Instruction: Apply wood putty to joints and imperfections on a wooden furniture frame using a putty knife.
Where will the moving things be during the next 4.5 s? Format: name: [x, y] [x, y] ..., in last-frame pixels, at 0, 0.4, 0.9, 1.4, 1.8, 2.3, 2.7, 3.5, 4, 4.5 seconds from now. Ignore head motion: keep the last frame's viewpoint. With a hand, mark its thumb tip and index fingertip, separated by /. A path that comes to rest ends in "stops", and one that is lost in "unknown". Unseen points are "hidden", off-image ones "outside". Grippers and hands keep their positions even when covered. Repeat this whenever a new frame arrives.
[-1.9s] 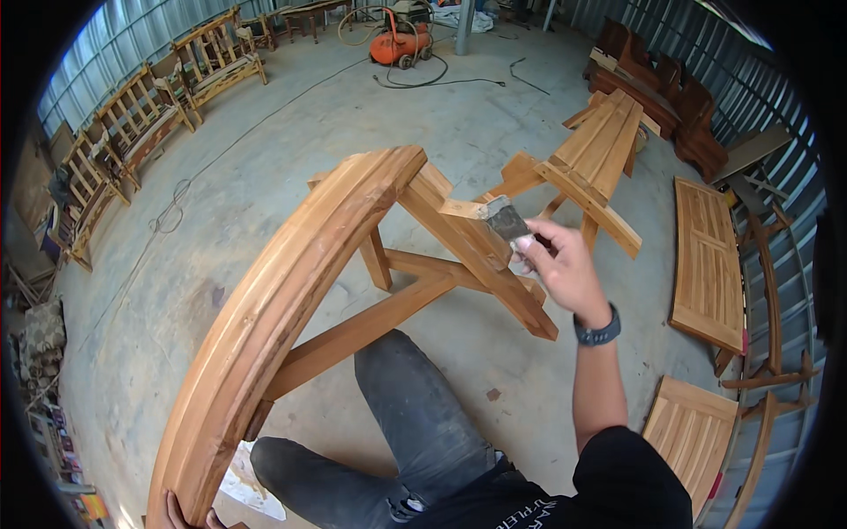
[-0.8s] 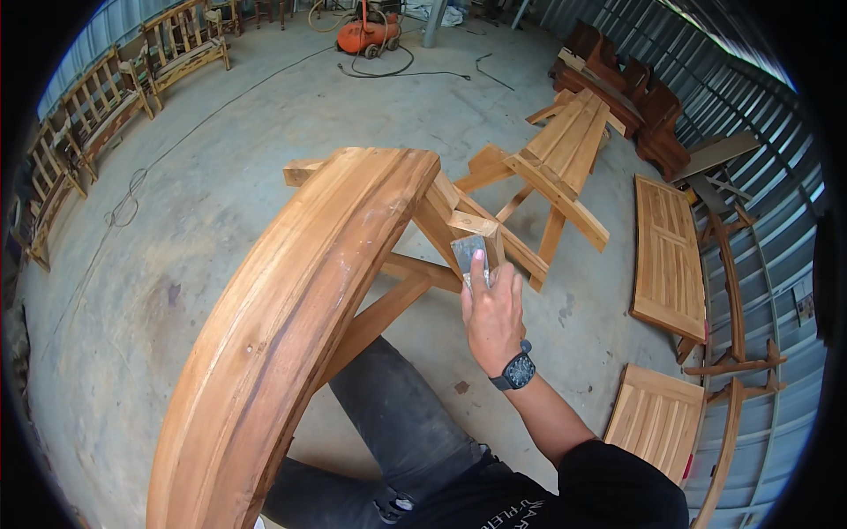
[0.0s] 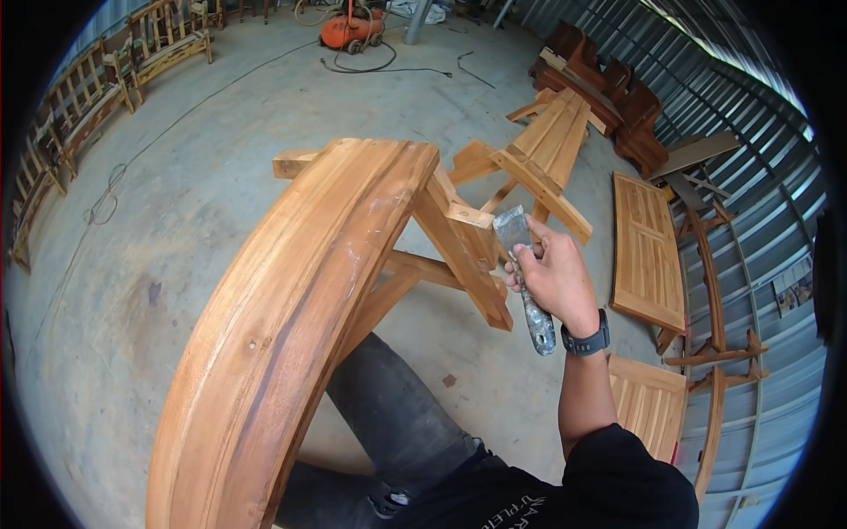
metal putty knife: [527, 278] [515, 282] [495, 280] [506, 256] [509, 227] [527, 240] [526, 226] [524, 206] [501, 185] [515, 192]
right hand: [520, 248]/[522, 218] [509, 248]/[507, 231] [493, 246]/[493, 227] [500, 230]/[492, 209] [506, 225]/[497, 209] [519, 237]/[505, 227] [516, 228]/[500, 214] [529, 211]/[499, 197] [511, 203]/[471, 206] [530, 199]/[491, 191]

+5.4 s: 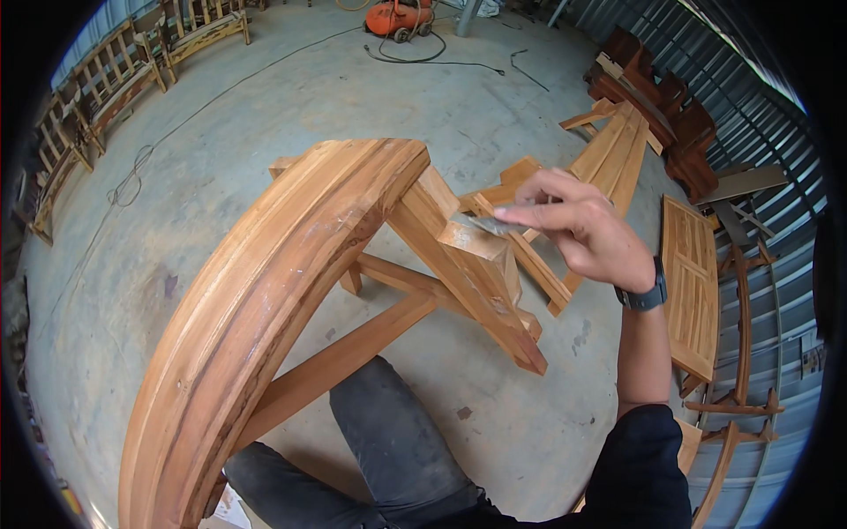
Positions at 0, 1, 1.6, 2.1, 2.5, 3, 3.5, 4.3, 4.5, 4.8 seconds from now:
metal putty knife: [527, 218] [289, 488] [303, 500] [321, 513] [431, 465] [424, 467] [434, 426] [575, 247] [534, 216] [524, 188]
left hand: outside outside outside outside/[165, 520] outside outside outside outside outside outside
right hand: [542, 227]/[491, 213] [291, 496]/[284, 490] [248, 460]/[246, 457] [324, 512]/[316, 511] [448, 461]/[416, 469] [428, 453]/[405, 463] [439, 424]/[406, 422] [578, 257]/[555, 231] [532, 228]/[517, 186] [522, 206]/[508, 166]

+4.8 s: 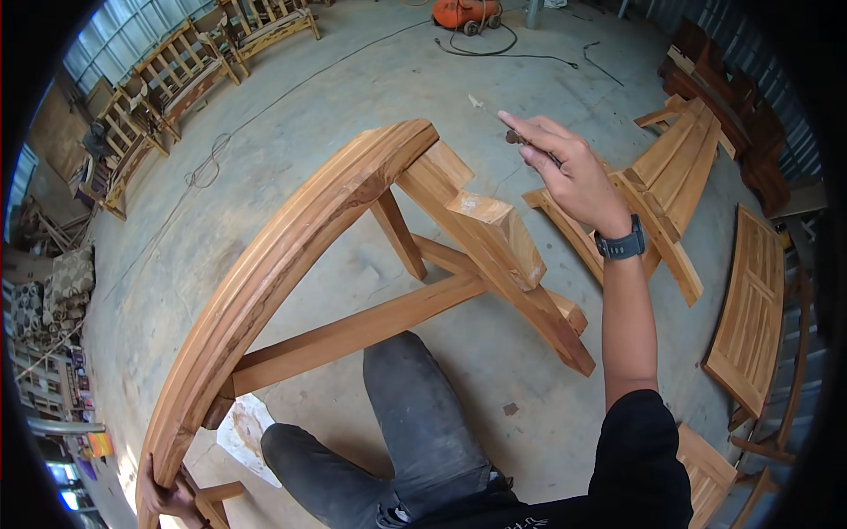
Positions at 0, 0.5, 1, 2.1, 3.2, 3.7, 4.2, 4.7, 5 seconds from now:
metal putty knife: [523, 139] [529, 230] [554, 197] [498, 105] [497, 204] [480, 202] [483, 203] [504, 200] [507, 186]
left hand: [166, 466]/[147, 456] [168, 469]/[146, 460] [175, 478]/[146, 466] [165, 490]/[140, 470] [171, 475]/[144, 467] [175, 475]/[144, 466] [182, 482]/[144, 464] [176, 468]/[145, 461] [177, 467]/[146, 462]
right hand: [524, 159]/[501, 116] [541, 204]/[500, 193] [553, 146]/[508, 165] [489, 79]/[469, 109] [494, 208]/[492, 170] [483, 214]/[476, 173] [491, 223]/[476, 201] [520, 221]/[495, 175] [515, 205]/[491, 155]

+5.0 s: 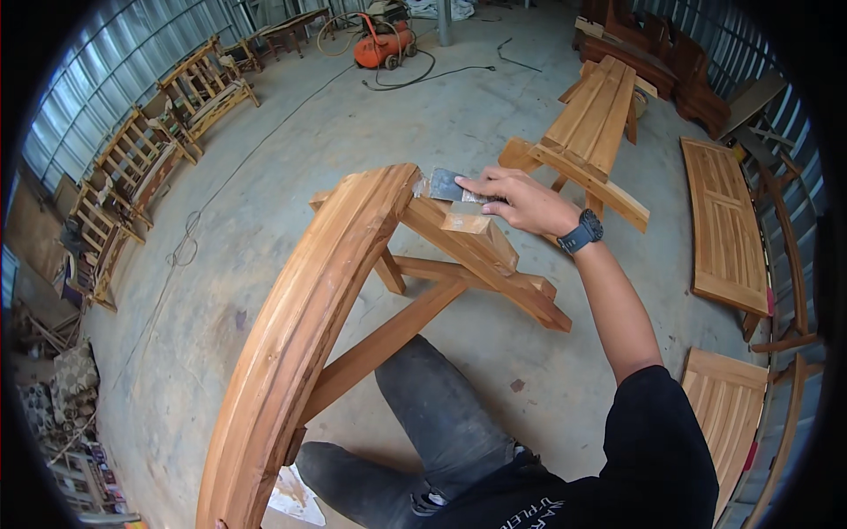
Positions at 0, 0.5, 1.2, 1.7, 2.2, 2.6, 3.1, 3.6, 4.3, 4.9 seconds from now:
metal putty knife: [476, 193] [462, 200] [487, 202] [469, 200] [485, 200] [466, 214] [470, 212] [481, 197] [479, 159] [482, 154]
left hand: [251, 517]/[218, 521] [254, 519]/[223, 521] [252, 518]/[222, 521] [261, 524]/[224, 523] [260, 521]/[219, 520] [263, 524]/[219, 523] [255, 518]/[217, 520] [256, 519]/[221, 521] outside/[221, 521] outside/[219, 521]
right hand: [486, 205]/[459, 174] [474, 212]/[443, 189] [490, 212]/[460, 187] [474, 210]/[444, 188] [474, 204]/[451, 188] [448, 205]/[433, 189] [443, 196]/[433, 206] [492, 201]/[458, 187] [443, 190]/[456, 170] [446, 179]/[464, 170]

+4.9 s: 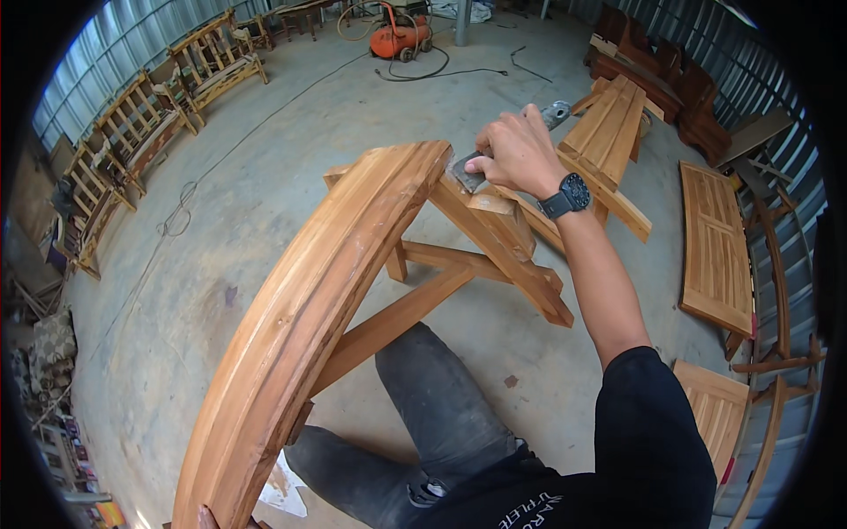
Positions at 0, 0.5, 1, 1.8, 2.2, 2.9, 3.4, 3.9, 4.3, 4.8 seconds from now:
metal putty knife: [510, 144] [503, 150] [500, 149] [502, 137] [497, 138] [495, 130] [452, 330] [372, 376] [373, 388] [380, 409]
left hand: [277, 527]/[201, 508] [274, 526]/[198, 510] [236, 503]/[203, 509] [235, 505]/[203, 509] [234, 502]/[201, 509] [237, 502]/[202, 503] [221, 505]/[194, 498] [227, 516]/[199, 506] [222, 511]/[196, 503] [224, 508]/[198, 503]
right hand: [472, 163]/[489, 157] [471, 163]/[487, 158] [470, 164]/[484, 154] [461, 139]/[485, 140] [458, 142]/[479, 138] [453, 133]/[476, 132] [447, 331]/[429, 293] [362, 377]/[359, 334] [361, 391]/[355, 351] [371, 406]/[364, 372]

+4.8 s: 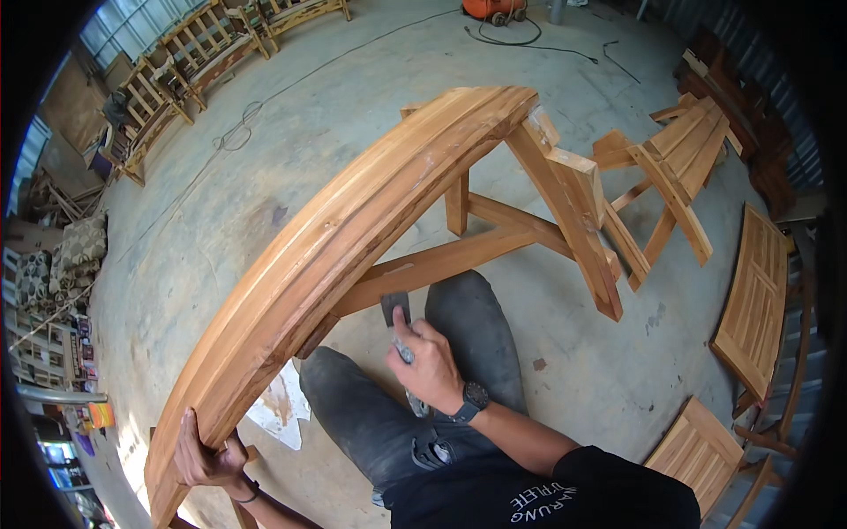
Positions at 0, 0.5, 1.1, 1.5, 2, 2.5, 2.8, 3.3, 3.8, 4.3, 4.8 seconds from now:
metal putty knife: [406, 352] [477, 281] [456, 280] [438, 287] [446, 279] [550, 215] [535, 176] [542, 177] [533, 156] [535, 160] [519, 162]
right hand: [398, 346]/[401, 309] [472, 274]/[462, 248] [452, 275]/[444, 255] [435, 281]/[426, 267] [447, 270]/[434, 260] [555, 201]/[546, 180] [535, 171]/[539, 151] [536, 174]/[535, 154] [534, 158]/[535, 136] [539, 153]/[539, 134] [521, 161]/[522, 138]

